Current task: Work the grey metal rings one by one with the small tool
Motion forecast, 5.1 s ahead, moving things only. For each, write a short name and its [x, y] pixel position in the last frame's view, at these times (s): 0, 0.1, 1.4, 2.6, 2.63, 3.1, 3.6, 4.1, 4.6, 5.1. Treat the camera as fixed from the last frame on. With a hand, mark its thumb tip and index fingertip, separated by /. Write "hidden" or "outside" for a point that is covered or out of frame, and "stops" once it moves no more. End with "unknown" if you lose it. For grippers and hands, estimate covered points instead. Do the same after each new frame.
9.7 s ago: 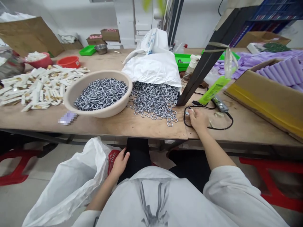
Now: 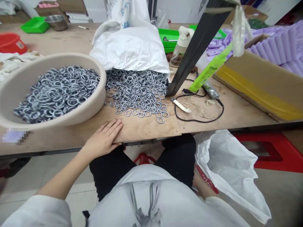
small white-handled knife: [181, 106] [181, 106] [186, 105] [161, 125] [161, 126] [153, 136] [151, 115] [156, 123] [152, 130] [151, 118]
small bunch of grey metal rings: hidden hidden hidden [152, 133] [151, 132] [149, 132] [135, 132] [144, 127] [143, 129] [138, 134]
left hand: [119, 143]/[122, 124] [120, 144]/[122, 125] [160, 122]/[159, 123] [152, 138]/[153, 141] [151, 138]/[153, 140] [151, 140]/[152, 142] [136, 128]/[139, 135] [148, 131]/[147, 131] [146, 134]/[147, 135] [142, 139]/[142, 142]

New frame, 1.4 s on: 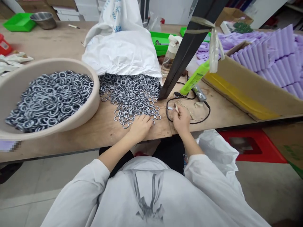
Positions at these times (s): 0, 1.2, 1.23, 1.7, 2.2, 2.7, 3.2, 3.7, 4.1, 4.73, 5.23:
small white-handled knife: [177, 109] [153, 130] [152, 130] [145, 139] [145, 119] [148, 127] [144, 134] [144, 122] [141, 127] [147, 134] [146, 122]
small bunch of grey metal rings: hidden [144, 137] [144, 137] [142, 136] [129, 136] [137, 131] [137, 133] [132, 138] [125, 130] [136, 135] [136, 138]
left hand: [153, 125]/[152, 126] [144, 142]/[146, 144] [144, 142]/[145, 144] [143, 144]/[145, 145] [130, 133]/[133, 139] [141, 135]/[140, 135] [140, 138]/[141, 139] [136, 143]/[136, 145] [131, 135]/[132, 132] [139, 140]/[141, 140] [137, 144]/[139, 144]
right hand: [173, 111]/[171, 107] [146, 132]/[147, 135] [146, 133]/[147, 136] [145, 138]/[151, 144] [144, 120]/[144, 122] [140, 129]/[140, 127] [142, 135]/[145, 140] [141, 123]/[142, 123] [136, 128]/[137, 131] [142, 136]/[143, 137] [142, 124]/[144, 125]

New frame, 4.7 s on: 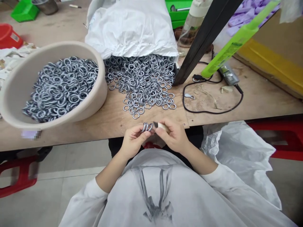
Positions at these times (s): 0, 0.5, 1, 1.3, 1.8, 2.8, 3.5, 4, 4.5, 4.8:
small white-handled knife: [160, 125] [157, 112] [155, 117] [160, 117] [160, 120] [150, 112] [162, 125] [157, 131] [161, 118] [159, 118]
small bunch of grey metal rings: [147, 127] [147, 130] [137, 124] [147, 128] [144, 126] [129, 124] [148, 128] [147, 129] [76, 90] hidden
left hand: [151, 132]/[153, 132] [149, 136]/[151, 137] [145, 130]/[145, 124] [154, 134]/[153, 131] [150, 131]/[149, 132] [135, 128]/[136, 126] [154, 133]/[155, 133] [151, 136]/[152, 135] [76, 91]/[87, 100] [77, 88]/[69, 103]
right hand: [154, 127]/[155, 128] [154, 114]/[156, 115] [149, 118]/[151, 124] [152, 119]/[152, 120] [155, 123]/[155, 127] [144, 116]/[146, 119] [153, 128]/[155, 129] [155, 132]/[159, 139] [160, 118]/[161, 124] [158, 119]/[158, 124]

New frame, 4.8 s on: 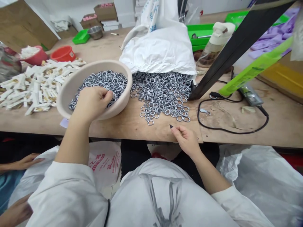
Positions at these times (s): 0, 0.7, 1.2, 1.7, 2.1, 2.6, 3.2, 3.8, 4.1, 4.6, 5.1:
small white-handled knife: [173, 128] [172, 128] [171, 129] [174, 129] [156, 83] [133, 68] [160, 69] [122, 73] [121, 90] [140, 113] [124, 121]
beige basin of metal rings: [95, 89] [95, 89] [95, 89] [93, 92] [86, 95] [85, 94] [84, 93] [74, 90] [73, 92] [87, 92] [98, 82]
white sack with blue print: [159, 43] [159, 43] [159, 43] [159, 43] [159, 43] [158, 37] [167, 40] [159, 44] stops
left hand: [111, 93]/[104, 104] [112, 99]/[110, 105] [112, 103]/[105, 96] [103, 112]/[101, 114] [85, 119]/[88, 119] [85, 121]/[90, 119] [84, 117]/[88, 114] [66, 117]/[71, 114] [60, 117]/[65, 114] [97, 114]/[101, 113] [103, 103]/[106, 103]
right hand: [172, 128]/[171, 133] [171, 129]/[170, 133] [171, 130]/[170, 134] [172, 130]/[172, 135] [151, 85]/[153, 88] [139, 68]/[135, 69] [163, 72]/[159, 72] [115, 74]/[115, 77] [114, 90]/[117, 88] [139, 114]/[133, 111] [127, 120]/[119, 116]

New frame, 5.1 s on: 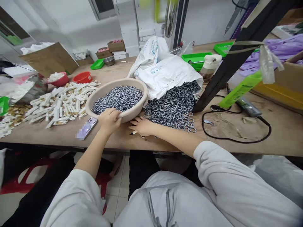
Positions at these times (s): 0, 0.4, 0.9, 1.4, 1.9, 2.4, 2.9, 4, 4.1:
small white-handled knife: [134, 132] [153, 130] [150, 148] [144, 142] [147, 131] [159, 138] [212, 132] [194, 131] [189, 137]
beige basin of metal rings: [117, 100] [120, 103] [122, 106] stops
grey metal ring: hidden hidden hidden hidden hidden hidden hidden [177, 127] [181, 135]
pile of grey metal rings: [173, 108] [171, 109] [173, 110] [172, 112] [177, 110] [178, 109] [180, 105] stops
lilac phone: [87, 129] [87, 129] [87, 129] [87, 129] [87, 129] [88, 130] [106, 133] stops
left hand: [118, 116]/[121, 116] [125, 123]/[128, 123] [129, 126]/[132, 125] [121, 124]/[126, 121] [115, 128]/[114, 121] [98, 133]/[94, 127] [124, 141]/[123, 130] [182, 126]/[182, 126] [182, 133]/[183, 135]
right hand: [137, 131]/[130, 128] [155, 128]/[147, 126] [151, 144]/[142, 139] [146, 137]/[140, 133] [149, 128]/[144, 124] [162, 132]/[154, 127] [205, 129]/[200, 128] [187, 130]/[185, 128] [183, 134]/[180, 137]

